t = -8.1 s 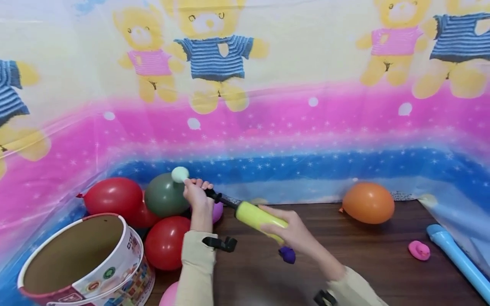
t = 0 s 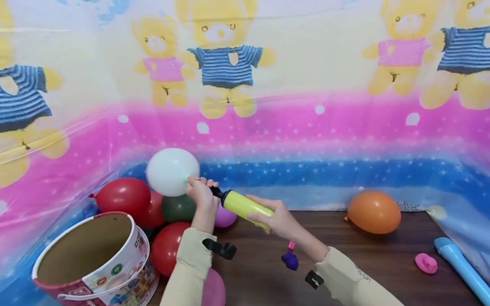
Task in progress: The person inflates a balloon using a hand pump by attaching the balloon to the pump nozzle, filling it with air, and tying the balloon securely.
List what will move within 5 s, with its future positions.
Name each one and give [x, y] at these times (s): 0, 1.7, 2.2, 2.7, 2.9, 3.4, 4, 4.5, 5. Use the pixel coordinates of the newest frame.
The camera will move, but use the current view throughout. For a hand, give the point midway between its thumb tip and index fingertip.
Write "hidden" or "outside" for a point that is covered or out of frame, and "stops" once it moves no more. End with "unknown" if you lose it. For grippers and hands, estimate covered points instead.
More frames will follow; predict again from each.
pale mint balloon: [172, 172] [169, 163] [180, 171] [148, 156] [172, 149] [187, 156] [210, 153] [226, 152] [202, 151]
yellow and black hand pump: [240, 206] [246, 204] [252, 206] [306, 222] [319, 229] [324, 231] [329, 231] stops
left hand: [189, 176] [184, 171] [199, 175] [185, 171] [193, 173] [208, 173] [247, 166] [241, 174] [220, 173]
right hand: [246, 204] [252, 204] [254, 205] [310, 222] [323, 228] [317, 220] [238, 173] [236, 183] [233, 219]

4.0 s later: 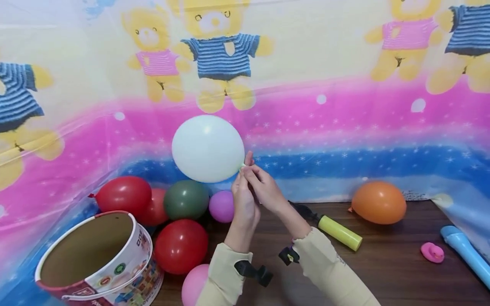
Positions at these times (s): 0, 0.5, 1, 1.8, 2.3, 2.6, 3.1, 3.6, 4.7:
pale mint balloon: [208, 149] [225, 147] [200, 147] [227, 161] [292, 172] [273, 197] [278, 188] [291, 190] [294, 208]
left hand: [247, 161] [240, 169] [220, 169] [236, 190] [254, 197] [255, 199] [240, 193] [251, 200] [259, 194]
right hand: [237, 169] [236, 178] [233, 215] [272, 190] [253, 182] [253, 182] [244, 186] [250, 193] [264, 200]

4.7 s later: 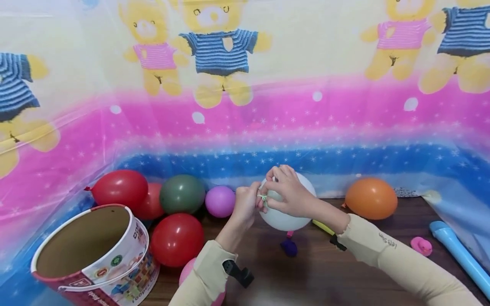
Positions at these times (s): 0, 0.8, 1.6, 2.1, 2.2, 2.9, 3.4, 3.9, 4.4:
pale mint balloon: [289, 202] [288, 203] [268, 166] [282, 153] [285, 154] [298, 220] [296, 238] [290, 228] [307, 207]
left hand: [255, 189] [258, 188] [289, 183] [289, 189] [286, 187] [293, 181] [294, 199] [291, 194] [269, 206]
right hand: [260, 195] [261, 196] [289, 167] [302, 170] [306, 168] [291, 171] [316, 160] [293, 186] [325, 178]

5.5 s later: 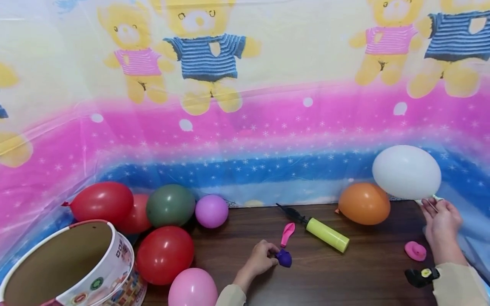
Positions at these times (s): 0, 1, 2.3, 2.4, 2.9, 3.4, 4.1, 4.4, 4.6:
pale mint balloon: [407, 173] [414, 200] stops
yellow and black hand pump: [318, 229] [318, 229] [315, 231] [315, 231] [311, 232] [310, 240] [310, 232] [306, 233] [302, 234]
dark purple uninflated balloon: [283, 258] [276, 249] [256, 226] [255, 232] [248, 234] [244, 237] [244, 235] [242, 239] [241, 234]
left hand: [272, 252] [263, 236] [255, 220] [253, 220] [245, 216] [245, 221] [247, 225] stops
right hand: [422, 196] [409, 204] [316, 230] [317, 231] [316, 227] [316, 233] [314, 224] [311, 225] [309, 224]

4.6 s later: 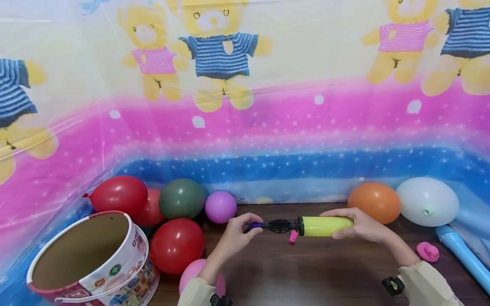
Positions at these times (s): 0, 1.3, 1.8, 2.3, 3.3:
yellow and black hand pump: [314, 226] [308, 224] [297, 220] [292, 220] [271, 221]
dark purple uninflated balloon: [252, 227] [243, 212] [240, 196] [233, 197] [218, 193]
left hand: [258, 222] [246, 209] [249, 197] [239, 190] [223, 184]
right hand: [318, 221] [313, 220] [303, 218] [297, 218] [277, 221]

